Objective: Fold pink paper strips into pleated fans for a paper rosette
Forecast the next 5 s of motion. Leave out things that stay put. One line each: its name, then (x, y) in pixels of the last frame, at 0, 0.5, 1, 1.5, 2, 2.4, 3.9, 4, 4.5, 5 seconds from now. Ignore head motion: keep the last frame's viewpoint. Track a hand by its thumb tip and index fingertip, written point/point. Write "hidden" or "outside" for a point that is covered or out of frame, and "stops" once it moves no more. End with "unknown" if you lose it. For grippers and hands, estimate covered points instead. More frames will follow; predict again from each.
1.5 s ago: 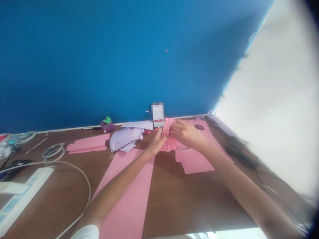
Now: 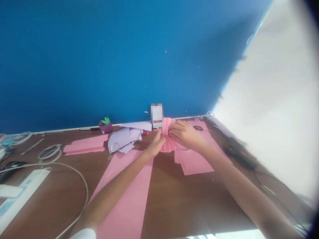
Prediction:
pink pleated paper fan: (168, 135) (168, 136) (168, 133) (169, 134) (166, 131) (165, 129) (166, 131) (166, 132) (167, 127) (167, 127)
right hand: (171, 133)/(171, 136) (170, 134)/(170, 137) (173, 131)/(172, 133) (173, 131)/(171, 134) (172, 126)/(171, 122) (172, 126)/(173, 124) (175, 126)/(174, 119) (175, 126)/(174, 119) (183, 120)/(186, 116) (181, 120)/(184, 116)

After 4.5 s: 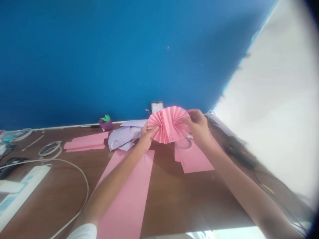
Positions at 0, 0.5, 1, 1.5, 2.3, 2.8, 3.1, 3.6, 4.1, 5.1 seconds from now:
left hand: (159, 127)/(155, 120) (161, 126)/(155, 116) (162, 128)/(156, 117) (164, 129)/(157, 117) (163, 129)/(154, 119) (163, 128)/(161, 125) (165, 130)/(161, 119) (166, 130)/(155, 113) (163, 128)/(157, 123) (163, 127)/(163, 125)
right hand: (184, 118)/(187, 114) (182, 118)/(186, 114) (178, 124)/(173, 124) (174, 126)/(171, 126) (173, 129)/(170, 129) (175, 127)/(173, 127) (174, 127)/(177, 125) (175, 126)/(178, 112) (173, 127)/(171, 127) (176, 126)/(172, 125)

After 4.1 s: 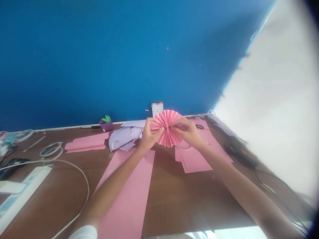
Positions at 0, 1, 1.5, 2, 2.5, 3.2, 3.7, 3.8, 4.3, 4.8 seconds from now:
pink pleated paper fan: (167, 128) (169, 125) (172, 128) (171, 129) (170, 132) (169, 129) (170, 133) (169, 135) (168, 138) (170, 143)
left hand: (163, 129)/(157, 123) (162, 128)/(163, 126) (163, 129)/(164, 129) (165, 129)/(166, 129) (165, 131)/(166, 133) (169, 134)/(161, 112) (166, 137)/(164, 129) (166, 136)/(167, 128) (168, 137)/(168, 131) (168, 139)/(167, 135)
right hand: (173, 128)/(171, 127) (176, 126)/(172, 126) (176, 128)/(172, 127) (172, 128)/(172, 128) (172, 132)/(170, 131) (173, 133)/(174, 132) (176, 132)/(173, 115) (176, 133)/(171, 118) (172, 137)/(167, 125) (175, 140)/(166, 127)

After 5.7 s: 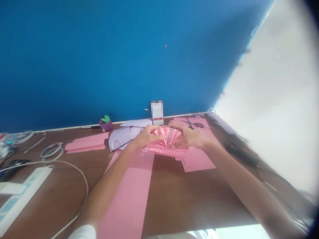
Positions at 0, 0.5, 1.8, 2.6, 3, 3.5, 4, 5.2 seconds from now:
pink pleated paper fan: (167, 141) (168, 135) (165, 136) (161, 127) (161, 124) (157, 119) (153, 117) (160, 122)
black-handled scissors: (194, 124) (194, 124) (194, 124) (194, 124) (193, 124) (184, 115) (175, 122) (174, 128)
left hand: (166, 138)/(163, 137) (166, 139)/(166, 132) (165, 137)/(165, 134) (159, 127)/(158, 123) (159, 126)/(157, 120) (156, 122)/(153, 117) (154, 121)/(153, 119) (160, 126)/(160, 121)
right hand: (172, 147)/(164, 128) (171, 138)/(168, 122) (173, 135)/(168, 128) (195, 127)/(195, 123) (196, 126)/(195, 121) (187, 118)/(186, 114) (183, 127)/(175, 121) (184, 131)/(179, 130)

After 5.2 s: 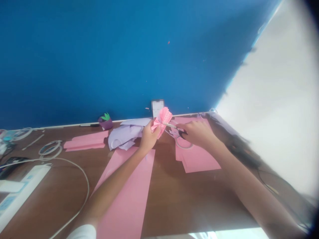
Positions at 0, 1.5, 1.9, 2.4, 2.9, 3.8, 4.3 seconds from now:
left hand: (161, 126)/(161, 121) (160, 127)/(160, 123) (160, 128)/(161, 125) (161, 126)/(159, 126) stops

